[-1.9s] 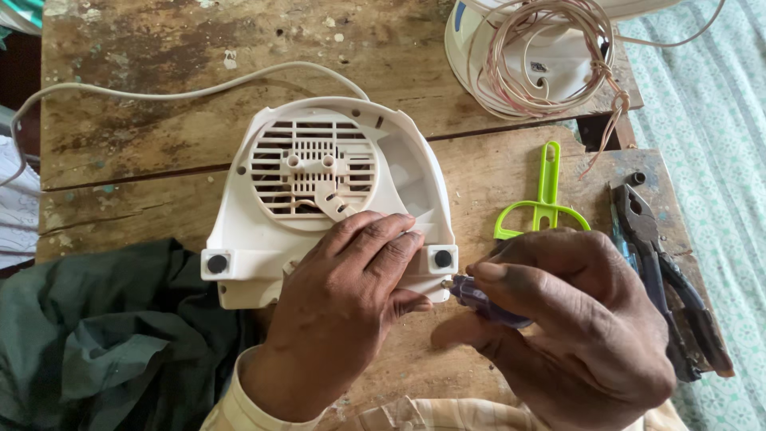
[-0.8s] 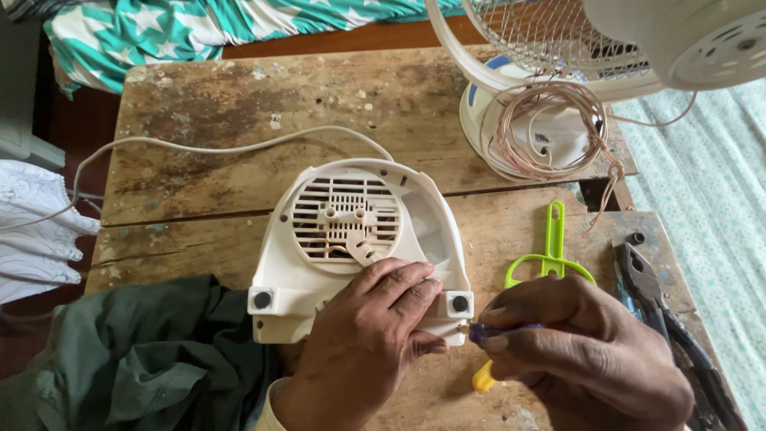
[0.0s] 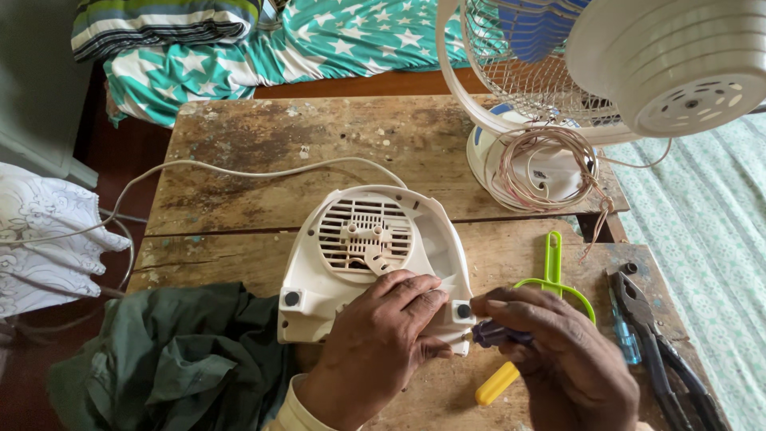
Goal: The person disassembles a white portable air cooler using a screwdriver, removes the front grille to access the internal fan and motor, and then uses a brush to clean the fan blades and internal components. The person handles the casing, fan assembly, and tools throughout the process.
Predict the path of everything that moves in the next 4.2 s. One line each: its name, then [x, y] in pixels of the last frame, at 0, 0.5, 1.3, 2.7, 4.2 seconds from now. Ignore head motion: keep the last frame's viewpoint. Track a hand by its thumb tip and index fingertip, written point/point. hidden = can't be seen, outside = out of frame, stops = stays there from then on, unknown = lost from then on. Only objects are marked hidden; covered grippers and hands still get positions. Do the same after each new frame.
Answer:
white portable air cooler: [377, 271] [377, 265] [379, 266] [384, 255] [383, 251]
purple-handled screwdriver: [492, 334] [493, 330] [489, 329] [510, 282] [506, 286]
left hand: [448, 360]/[443, 294] [450, 356]/[443, 292] [450, 360]/[442, 292] [464, 302]/[447, 266] [461, 302]/[446, 262]
right hand: [498, 338]/[498, 307] [501, 329]/[501, 298] [484, 334]/[496, 299] [485, 290]/[511, 241] [499, 289]/[520, 248]

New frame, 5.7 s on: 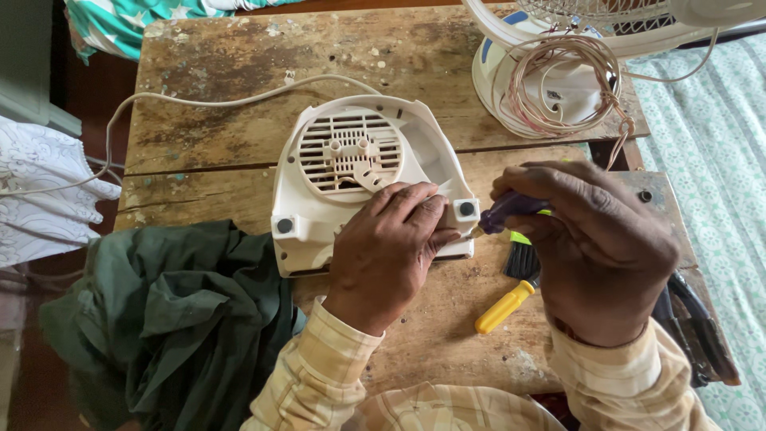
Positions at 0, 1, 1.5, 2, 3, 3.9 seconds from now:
purple-handled screwdriver: [503, 213] [504, 210] [509, 208] [511, 204] [652, 211] [494, 217]
left hand: [456, 239]/[441, 197] [455, 240]/[442, 197] [455, 241]/[440, 197] [455, 240]/[440, 197] [456, 239]/[440, 198] [490, 212]/[475, 183]
right hand: [506, 199]/[512, 166] [515, 216]/[521, 173] [494, 211]/[527, 158] [502, 212]/[530, 162] [698, 199]/[748, 152] [480, 197]/[472, 171]

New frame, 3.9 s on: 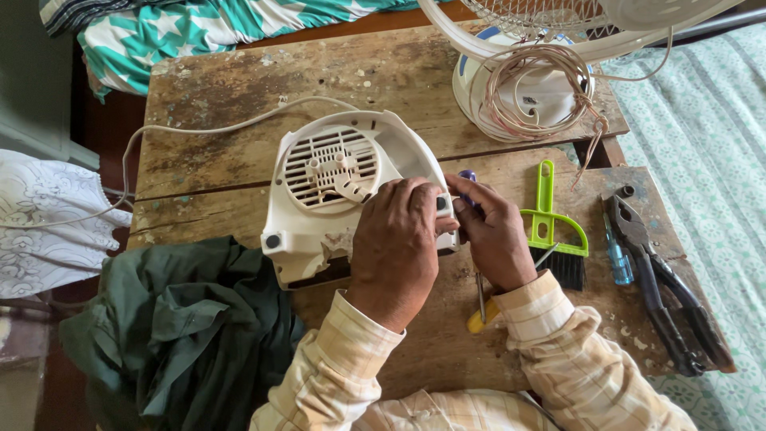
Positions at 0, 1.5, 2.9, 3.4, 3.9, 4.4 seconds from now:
purple-handled screwdriver: [469, 221] [536, 201] [454, 208] [470, 207] stops
left hand: [453, 216]/[436, 189] [432, 226]/[442, 195] [425, 231]/[432, 200] [432, 236]/[431, 203] [358, 280]/[342, 267] [360, 277]/[343, 268]
right hand: [453, 203]/[446, 179] [533, 185]/[618, 154] [443, 223]/[459, 168] [455, 215]/[484, 168] [449, 210]/[475, 161] [456, 205]/[480, 163]

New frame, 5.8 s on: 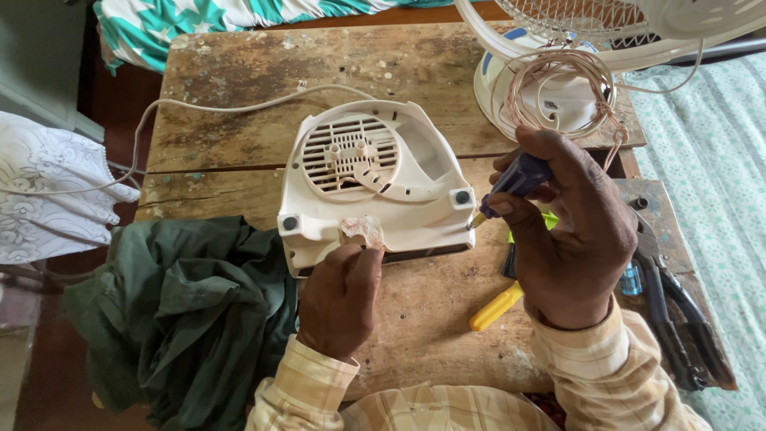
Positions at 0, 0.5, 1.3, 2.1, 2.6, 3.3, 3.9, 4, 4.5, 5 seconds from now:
purple-handled screwdriver: [505, 192] [509, 188] [510, 185] [506, 182] [536, 173] [508, 160] [506, 192] [507, 193] [500, 193] [492, 192]
left hand: [373, 268]/[375, 249] [371, 272]/[377, 251] [387, 264]/[382, 249] [379, 270]/[385, 250] [393, 266]/[400, 240] [497, 195]/[469, 166] [485, 175]/[461, 155] [483, 176]/[460, 155] [484, 176]/[458, 156] [487, 180]/[464, 161]
right hand: [495, 191]/[528, 143] [497, 191]/[532, 134] [499, 192]/[533, 133] [485, 189]/[512, 132] [539, 181]/[573, 108] [488, 157]/[496, 141] [477, 229]/[478, 158] [476, 225]/[477, 159] [491, 230]/[471, 164] [486, 225]/[472, 163]

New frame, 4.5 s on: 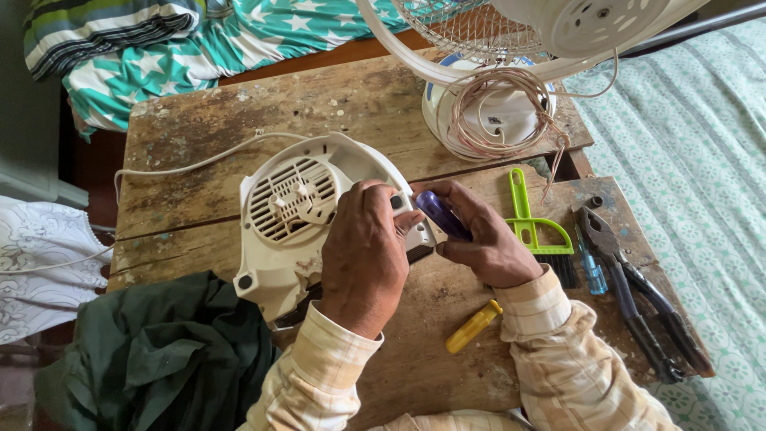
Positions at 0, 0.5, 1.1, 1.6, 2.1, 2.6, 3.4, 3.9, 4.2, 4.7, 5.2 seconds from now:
white portable air cooler: [332, 227] [335, 227] [334, 234] [322, 224] [322, 224] [321, 211] [284, 224] [289, 218] [291, 215] [288, 212] [294, 220]
purple-handled screwdriver: [448, 220] [443, 219] [447, 217] [414, 153] [229, 65] [289, 98] [292, 103] [286, 84] [285, 87] [285, 92] [288, 105]
left hand: [422, 210]/[393, 195] [425, 214]/[400, 199] [421, 220]/[400, 202] [413, 184]/[364, 111] [245, 44]/[198, 3] [302, 90]/[286, 43] [284, 99]/[286, 50] [308, 72]/[275, 72] [311, 71]/[293, 61] [313, 85]/[286, 58] [308, 68]/[282, 39]
right hand: [444, 258]/[417, 196] [442, 252]/[420, 194] [447, 252]/[431, 187] [395, 185]/[395, 109] [375, 225]/[372, 164] [363, 236]/[360, 201] [331, 307]/[316, 198] [328, 297]/[308, 221] [328, 296]/[308, 224] [327, 300]/[309, 201] [337, 309]/[312, 200]

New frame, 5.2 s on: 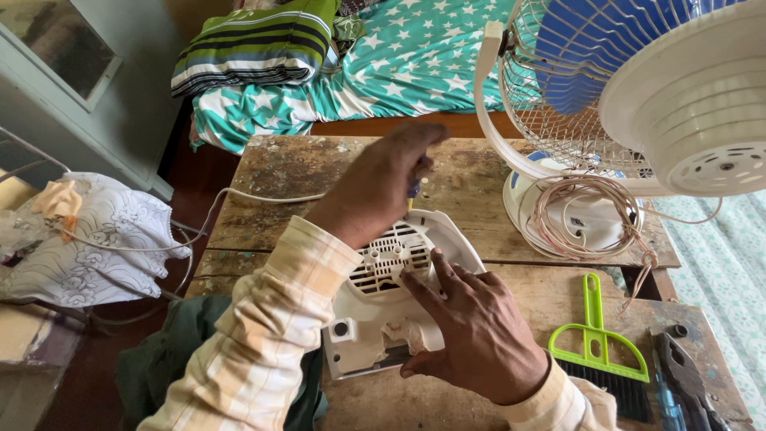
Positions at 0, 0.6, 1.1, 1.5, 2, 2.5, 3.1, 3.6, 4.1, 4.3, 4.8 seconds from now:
white portable air cooler: [403, 293] [393, 296] [400, 299] [399, 298] [398, 298] [397, 295] [393, 300] [392, 299] [397, 328] [397, 328] [403, 312]
purple-handled screwdriver: [414, 183] [409, 182] [416, 166] [403, 171] [406, 173] [403, 173] [402, 169] [331, 134] [399, 313] [491, 279] [526, 289]
left hand: [441, 156]/[425, 128] [411, 172]/[438, 125] [443, 177]/[427, 133] [431, 161]/[410, 134] [450, 170]/[407, 141] [424, 166]/[409, 146] [439, 157]/[407, 139] [353, 93]/[311, 85] [399, 301]/[369, 271] [415, 337]/[384, 276] [360, 377]/[327, 332]
right hand: [406, 377]/[404, 265] [432, 368]/[417, 254] [442, 369]/[424, 262] [438, 369]/[422, 267] [438, 368]/[422, 271] [436, 360]/[420, 270] [433, 360]/[418, 275] [439, 364]/[423, 277] [442, 333]/[442, 275] [507, 314]/[510, 280] [547, 315]/[537, 275]

